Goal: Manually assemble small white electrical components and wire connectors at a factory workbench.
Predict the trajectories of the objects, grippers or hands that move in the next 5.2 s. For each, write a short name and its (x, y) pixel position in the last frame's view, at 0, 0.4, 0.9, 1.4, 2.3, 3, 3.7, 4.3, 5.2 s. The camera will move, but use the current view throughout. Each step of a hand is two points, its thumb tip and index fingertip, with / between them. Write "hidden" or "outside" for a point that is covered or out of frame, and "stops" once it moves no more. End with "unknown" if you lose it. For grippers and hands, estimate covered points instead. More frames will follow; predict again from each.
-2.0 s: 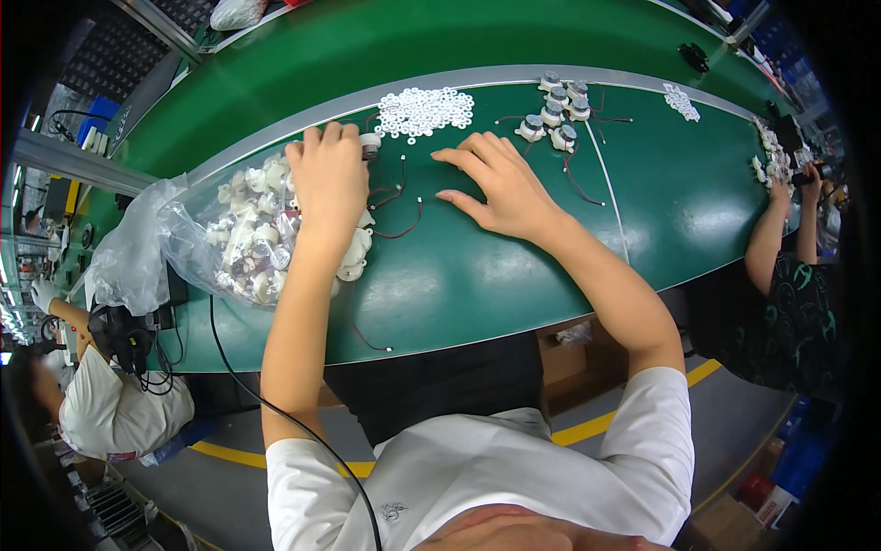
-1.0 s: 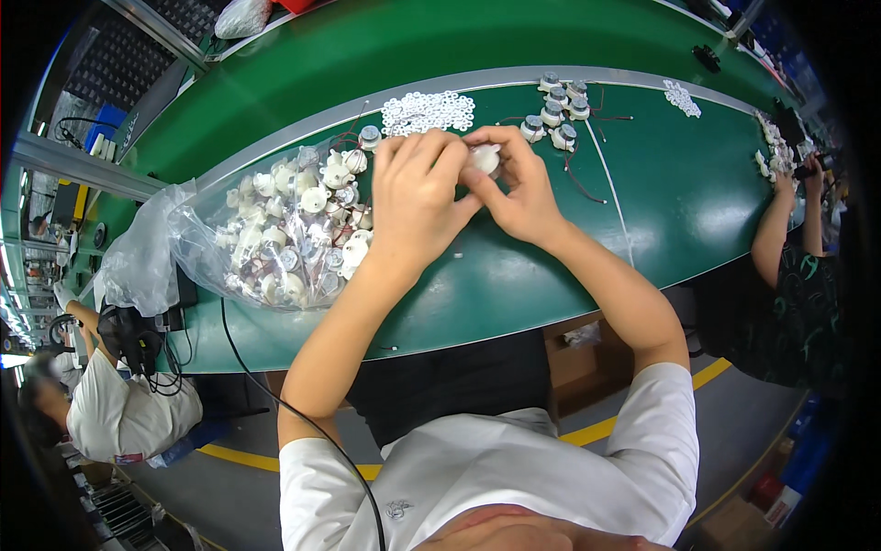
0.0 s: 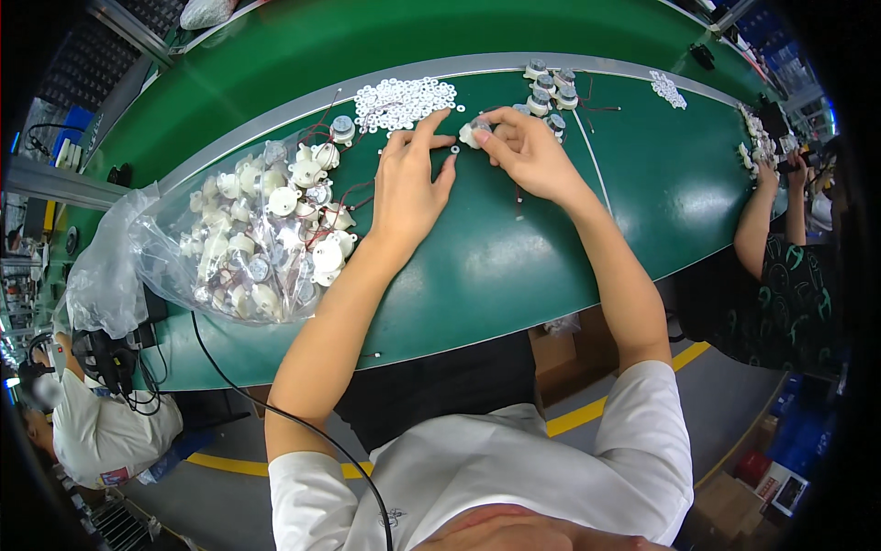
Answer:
white pump motor with wires: (476, 132) (477, 135) (475, 144) (474, 143) (472, 147) (534, 113) (545, 111) stops
white pump motor with wires: (341, 129) (341, 129) (341, 129) (341, 129) (341, 129) (353, 137) (367, 145) (478, 127) (458, 159)
left hand: (447, 160)/(446, 111) (466, 174)/(456, 113) (466, 173)/(459, 115) (452, 172)/(462, 120) (443, 177)/(467, 148) (354, 153)/(347, 119) (380, 153)/(363, 122) (433, 168)/(399, 97) (434, 155)/(428, 115)
right hand: (472, 136)/(476, 127) (472, 140)/(480, 128) (462, 135)/(481, 137) (460, 140)/(475, 132) (468, 157)/(467, 140) (523, 121)/(525, 94) (447, 165)/(445, 125) (470, 126)/(478, 101) (454, 153)/(468, 149)

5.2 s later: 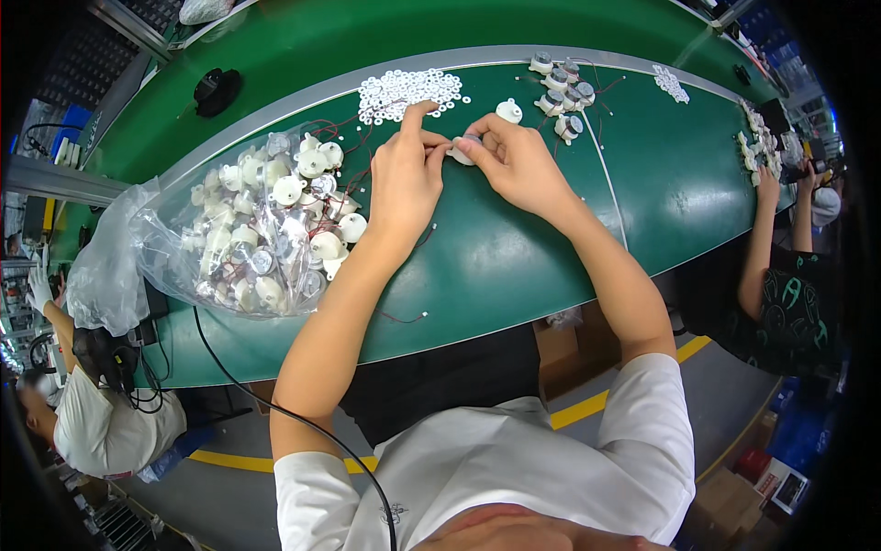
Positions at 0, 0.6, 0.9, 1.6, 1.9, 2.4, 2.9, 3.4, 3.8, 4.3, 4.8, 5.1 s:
white pump motor with wires: (465, 150) (464, 139) (466, 143) (464, 139) (462, 142) (462, 142) (456, 143) (464, 137) (521, 110) hidden hidden hidden
white pump motor with wires: (311, 163) (311, 163) (311, 163) (311, 163) (311, 163) (311, 163) (311, 163) (311, 163) (327, 152) (293, 120) (489, 116) (485, 130)
left hand: (440, 146)/(434, 106) (448, 167)/(441, 105) (447, 171)/(439, 104) (443, 166)/(441, 106) (443, 170)/(458, 123) (434, 169)/(459, 130) (421, 170)/(450, 140) (407, 175)/(432, 130) (325, 167)/(317, 133) (312, 129)/(270, 70) (461, 137)/(439, 76) (448, 150)/(443, 95)
right hand: (461, 144)/(474, 141) (461, 134)/(473, 131) (451, 136)/(472, 138) (471, 133)/(467, 127) (466, 135)/(460, 126) (463, 148)/(456, 132) (453, 154)/(449, 133) (463, 145)/(463, 125) (508, 111)/(522, 98) (464, 141)/(472, 89) (495, 99)/(473, 114) (478, 128)/(486, 119)

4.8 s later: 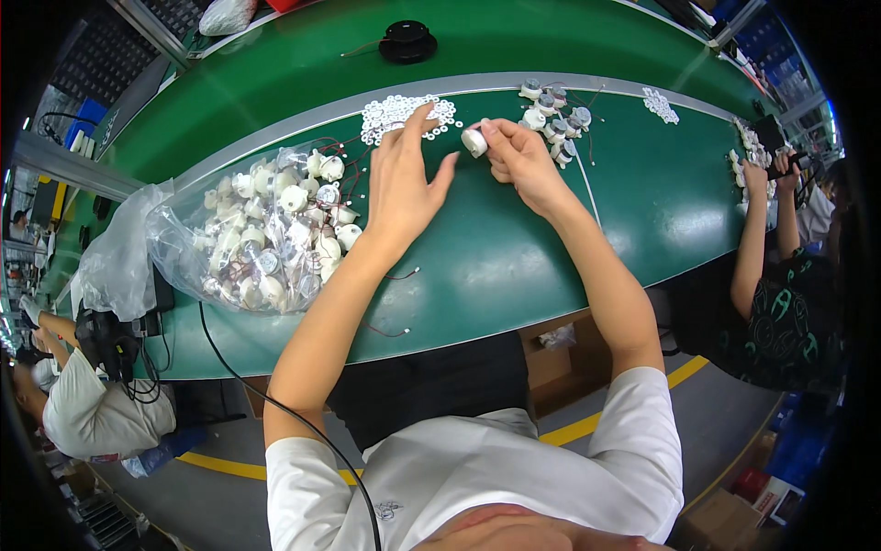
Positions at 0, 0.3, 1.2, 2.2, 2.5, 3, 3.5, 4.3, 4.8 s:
white pump motor with wires: (476, 139) (474, 153) (473, 154) (470, 154) (470, 150) (466, 155) (470, 155) (465, 155) (460, 161)
left hand: (452, 158)/(432, 102) (441, 170)/(437, 119) (455, 188)/(449, 131) (460, 185)/(451, 123) (459, 183)/(440, 117) (458, 182)/(462, 139) (439, 177)/(464, 147) (438, 179)/(460, 147) (438, 186)/(465, 153)
right hand: (484, 124)/(465, 138) (470, 150)/(478, 143) (467, 149)/(480, 149) (477, 152)/(471, 141) (477, 147)/(466, 135) (469, 155)/(465, 140) (463, 163)/(461, 146) (462, 164)/(457, 145) (471, 170)/(459, 150)

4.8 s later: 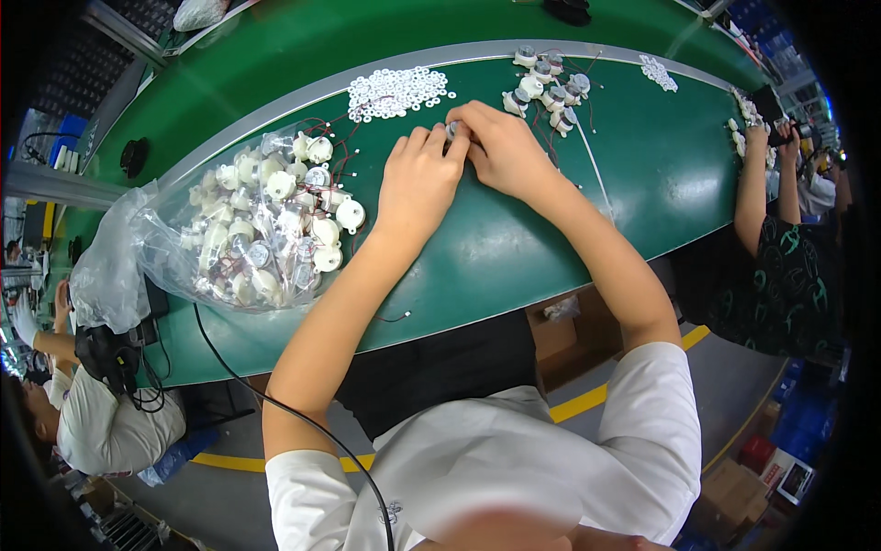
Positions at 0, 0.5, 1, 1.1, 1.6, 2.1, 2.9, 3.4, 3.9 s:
white pump motor with wires: (454, 132) (478, 125) (523, 107) (521, 112) hidden hidden hidden hidden hidden
white pump motor with wires: (350, 214) (361, 214) (373, 215) (393, 197) (490, 101) (474, 116) (471, 123) (466, 124) (473, 123)
left hand: (433, 161)/(459, 124) (388, 188)/(397, 129) (372, 233)/(385, 193) (399, 221)/(395, 164) (443, 137)/(431, 80) (443, 139)/(444, 96) (459, 147)/(454, 93) (451, 155)/(462, 107) (445, 151)/(468, 112)
right hand: (466, 141)/(453, 121) (476, 112)/(476, 122) (505, 107)/(512, 87) (482, 118)/(484, 86) (495, 81)/(468, 92) (469, 108)/(475, 108) (470, 121)/(478, 117) (460, 123)/(473, 117) (467, 129)/(477, 117)

